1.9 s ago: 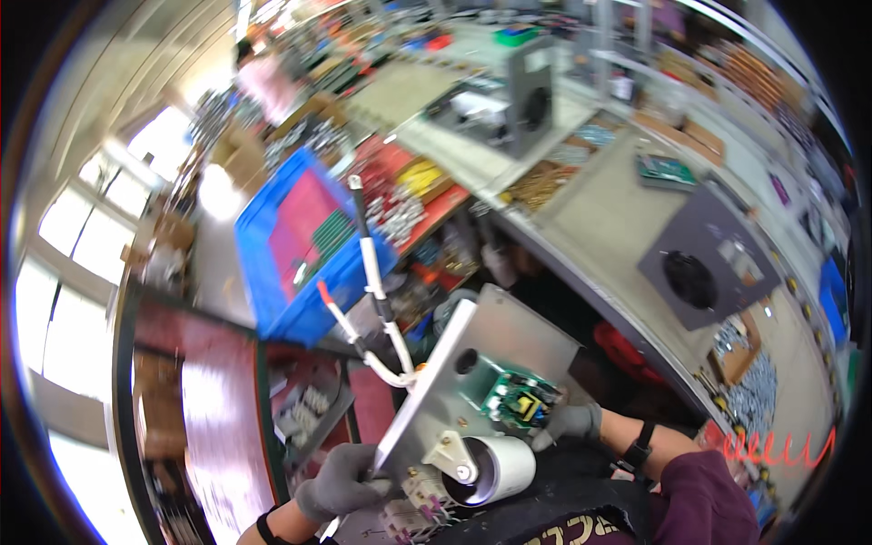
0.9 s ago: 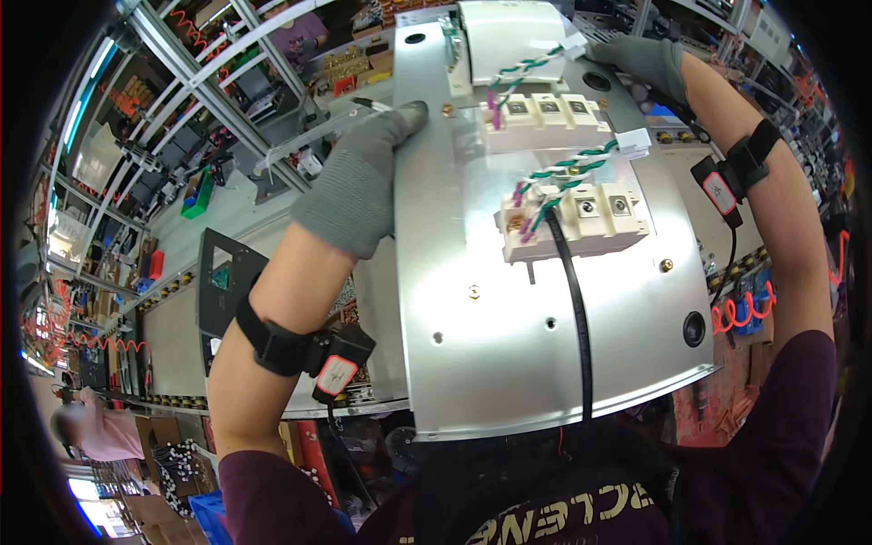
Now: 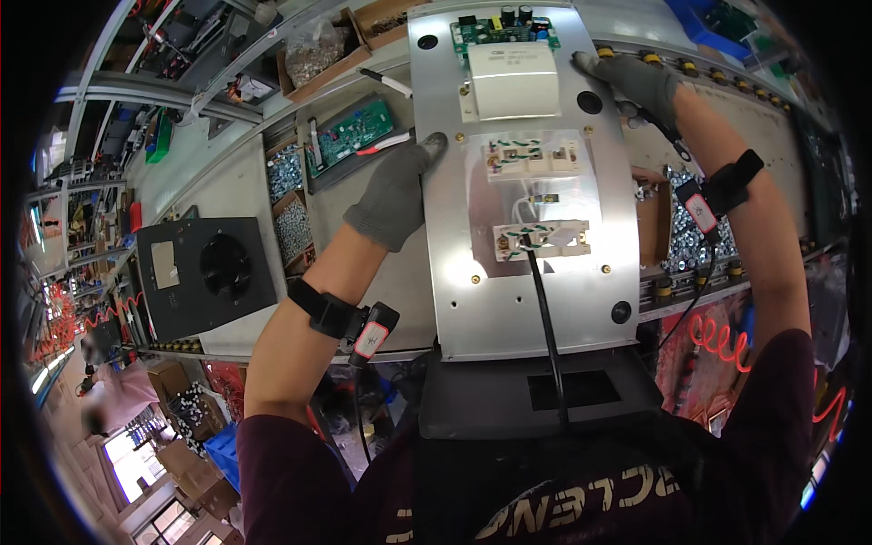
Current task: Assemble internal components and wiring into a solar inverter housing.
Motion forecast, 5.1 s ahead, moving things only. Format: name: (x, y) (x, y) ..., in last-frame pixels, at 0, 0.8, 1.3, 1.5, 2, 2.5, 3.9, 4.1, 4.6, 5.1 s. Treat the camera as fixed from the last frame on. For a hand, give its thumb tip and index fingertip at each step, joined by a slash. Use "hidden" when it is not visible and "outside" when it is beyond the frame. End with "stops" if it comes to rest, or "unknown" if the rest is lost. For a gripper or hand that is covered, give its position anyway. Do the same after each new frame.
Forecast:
silver mounting plate with electronics: (525, 170) (501, 137) stops
dark gray inverter housing with fan: (545, 381) (545, 381) (520, 385) (516, 333) stops
red and gray pneumatic screwdriver: hidden hidden hidden (687, 382) (693, 370) (584, 420) (433, 457) stops
left hand: (435, 141)/(457, 146) (308, 272)/(305, 269) (316, 304)/(307, 289) (312, 297)/(315, 296) (292, 332)/(289, 321) (407, 364)/(420, 351) (415, 316)/(425, 315) (431, 297)/(428, 305) (439, 307)/(431, 314) (425, 340)/(442, 334)
right hand: (578, 57)/(608, 96) (675, 174)/(663, 158) (633, 343)/(631, 335) (632, 367)/(627, 362) (682, 381)/(679, 368) (577, 430)/(596, 403) (409, 443)/(438, 414) (408, 437)/(439, 408) (419, 436)/(454, 419) (423, 443)/(461, 420)

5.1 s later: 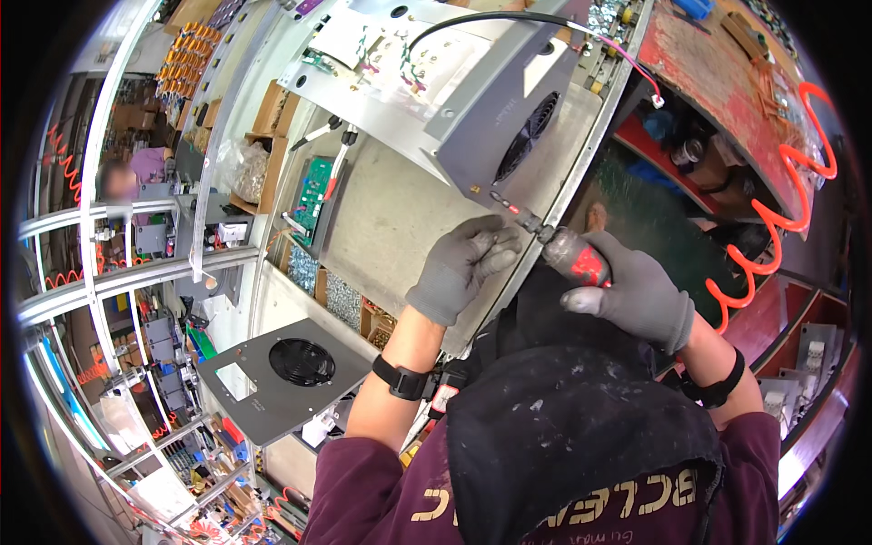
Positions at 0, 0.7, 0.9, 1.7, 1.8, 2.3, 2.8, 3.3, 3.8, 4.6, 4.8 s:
silver mounting plate with electronics: (381, 71) (381, 71) (381, 71) (381, 71) (381, 71) (381, 71) (381, 71) (381, 71) (411, 71) (475, 42) (454, 60)
dark gray inverter housing with fan: (501, 112) (501, 112) (501, 112) (501, 112) (501, 112) (501, 112) (501, 112) (501, 112) (525, 150) outside outside
red and gray pneumatic screwdriver: (572, 253) (690, 247) (697, 231) (678, 110) (677, 106) (663, 91) (655, 91) (663, 92) (703, 65) hidden hidden
left hand: (480, 224)/(498, 217) (576, 174)/(577, 182) (586, 170)/(587, 176) (556, 145)/(563, 159) (552, 168)/(558, 178) (488, 234)/(494, 240) (473, 86)/(485, 63) (513, 86)/(527, 65) (423, 177)/(476, 182) (370, 183)/(363, 198) (417, 214)/(418, 220)
right hand: (568, 300)/(587, 257) (648, 290)/(645, 268) (655, 277)/(648, 259) (637, 182)/(632, 153) (639, 181)/(638, 151) (651, 161)/(657, 127) (652, 159)/(657, 122) (659, 159)/(666, 116) (699, 70)/(710, 67) outside outside

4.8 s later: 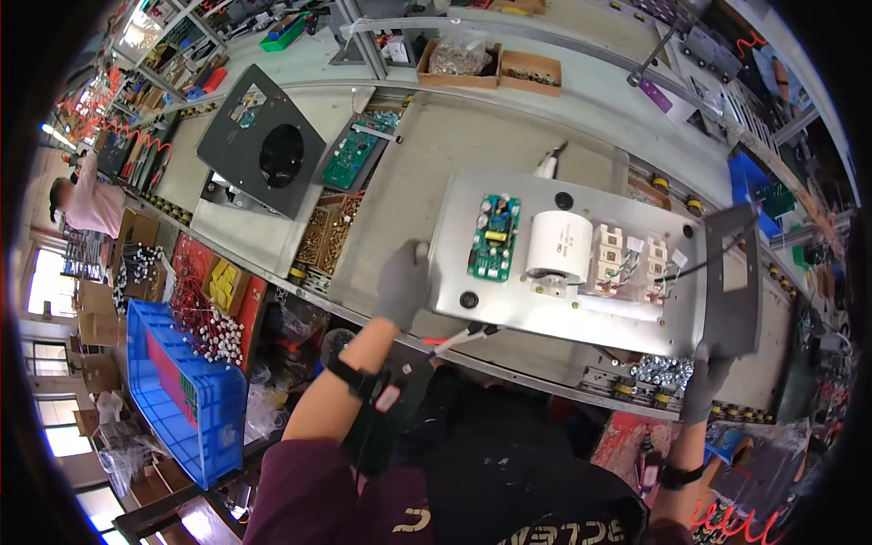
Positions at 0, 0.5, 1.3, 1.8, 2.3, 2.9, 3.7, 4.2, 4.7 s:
silver mounting plate with electronics: (572, 259) (568, 222) (562, 182) (562, 182) (562, 182) (562, 182) (575, 215) (526, 239) (553, 244)
dark gray inverter housing with fan: (729, 286) (563, 139) (542, 204) (542, 204) (542, 204) (542, 204) (529, 204) (550, 59) (539, 101)
gray panel with green circuit board: (356, 150) (356, 150) (356, 160) (356, 161) (354, 159) (347, 144) (412, 137) stops
left hand: (425, 246)/(423, 244) (393, 308)/(398, 310) (339, 194)/(343, 197) (340, 195)/(344, 200) (344, 196)/(341, 202) (333, 178)/(334, 182) (389, 214)/(393, 221) (440, 312)/(447, 309) (447, 328)/(449, 323)
right hand: (706, 344)/(726, 326) (655, 203)/(670, 176) (643, 340)/(657, 333) (660, 363)/(659, 355) (665, 361)/(664, 354) (664, 373)/(663, 365) (635, 318)/(649, 308) (633, 334)/(636, 327) (645, 303)/(644, 293)

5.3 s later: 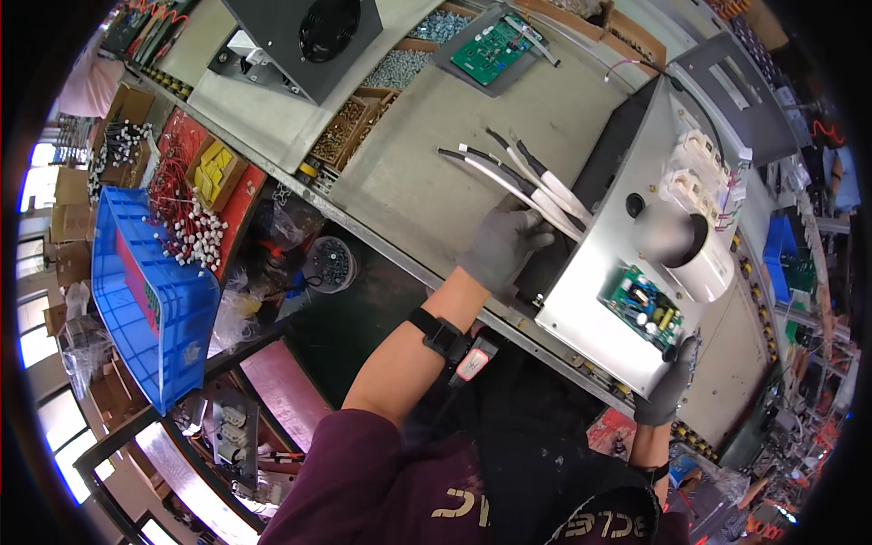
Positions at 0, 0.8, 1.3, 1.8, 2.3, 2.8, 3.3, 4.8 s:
silver mounting plate with electronics: (668, 245) (706, 222) (701, 213) (681, 216) (650, 232) stops
dark gray inverter housing with fan: (620, 157) (620, 160) (596, 144) (582, 185) (515, 276) stops
left hand: (535, 213)/(544, 202) (596, 241)/(619, 217) (598, 211)/(606, 197) (594, 302)/(588, 294) (589, 276)/(591, 288) (578, 277)/(583, 277) (562, 257)/(579, 250) (311, 169)/(305, 137)
right hand: (695, 339)/(672, 318) (745, 344)/(729, 327) (734, 331)/(716, 320) (714, 333)/(696, 309) (587, 346)/(605, 328) (582, 340)/(587, 331) (562, 335)/(566, 312) (469, 322)/(474, 315)

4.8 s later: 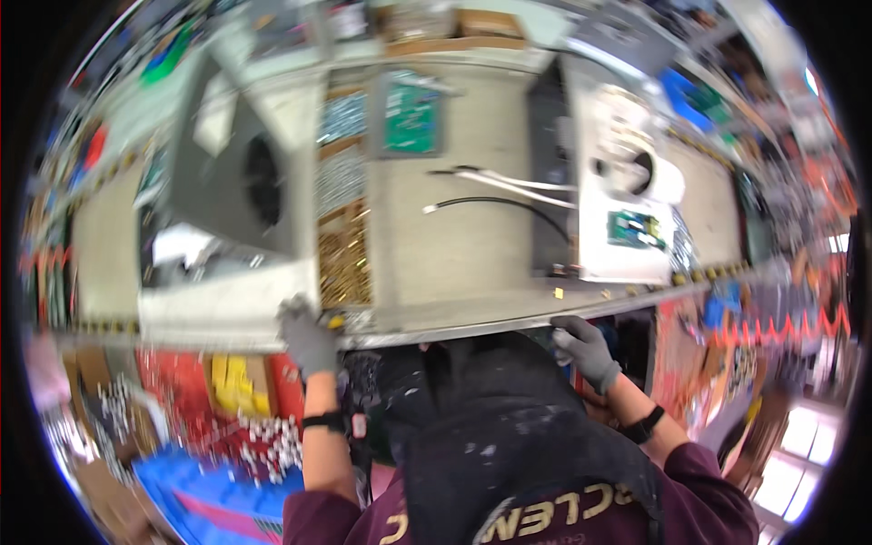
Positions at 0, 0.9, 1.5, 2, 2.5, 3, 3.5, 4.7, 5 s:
silver mounting plate with electronics: (624, 177) (624, 177) (633, 184) (688, 180) (683, 188) (685, 206) (654, 256) stops
dark gray inverter housing with fan: (549, 170) (549, 170) (619, 77) (629, 175) (625, 181) (606, 222) (612, 279) stops
thin red and black wire with white connector: hidden hidden hidden (373, 229) (375, 229) (546, 263) (595, 258) hidden hidden
beige conveyor pallet: (470, 218) (470, 218) (503, 215) (554, 208) (550, 218) (554, 240) (588, 296) stops
left hand: (326, 319)/(297, 297) (371, 299)/(356, 297) (406, 302)/(380, 300) (417, 231)/(409, 230) (448, 280)/(436, 285) (608, 293)/(606, 303) (641, 308)/(635, 314) (610, 243)/(604, 247) (608, 259)/(597, 246)
right hand: (560, 332)/(554, 325) (644, 311)/(638, 307) (617, 319)/(611, 314) (566, 299)/(565, 294) (564, 295)/(562, 290) (633, 303)/(618, 300) (652, 318)/(645, 307) (637, 263)/(641, 239) (641, 258)/(642, 239)

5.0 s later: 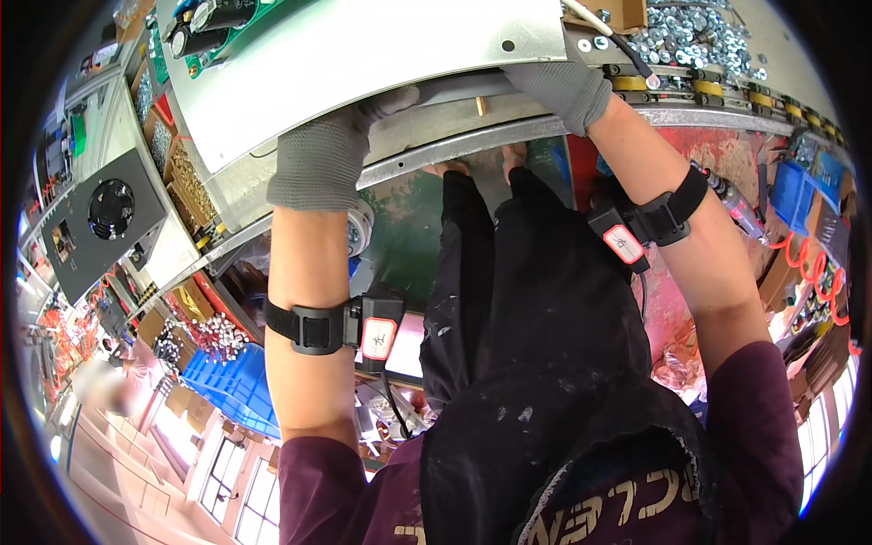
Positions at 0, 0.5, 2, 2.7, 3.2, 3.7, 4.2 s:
left hand: (372, 67)/(361, 50) (319, 57)/(332, 43) (379, 81)/(376, 41) (415, 92)/(436, 46) (438, 144)/(432, 56) (414, 133)/(414, 77) (409, 126)/(410, 67)
right hand: (460, 31)/outside (456, 38)/(446, 40) (424, 52)/(424, 35) (475, 40)/(449, 39) (462, 60)/(455, 59) (429, 70)/(441, 50) (443, 88)/(440, 73)

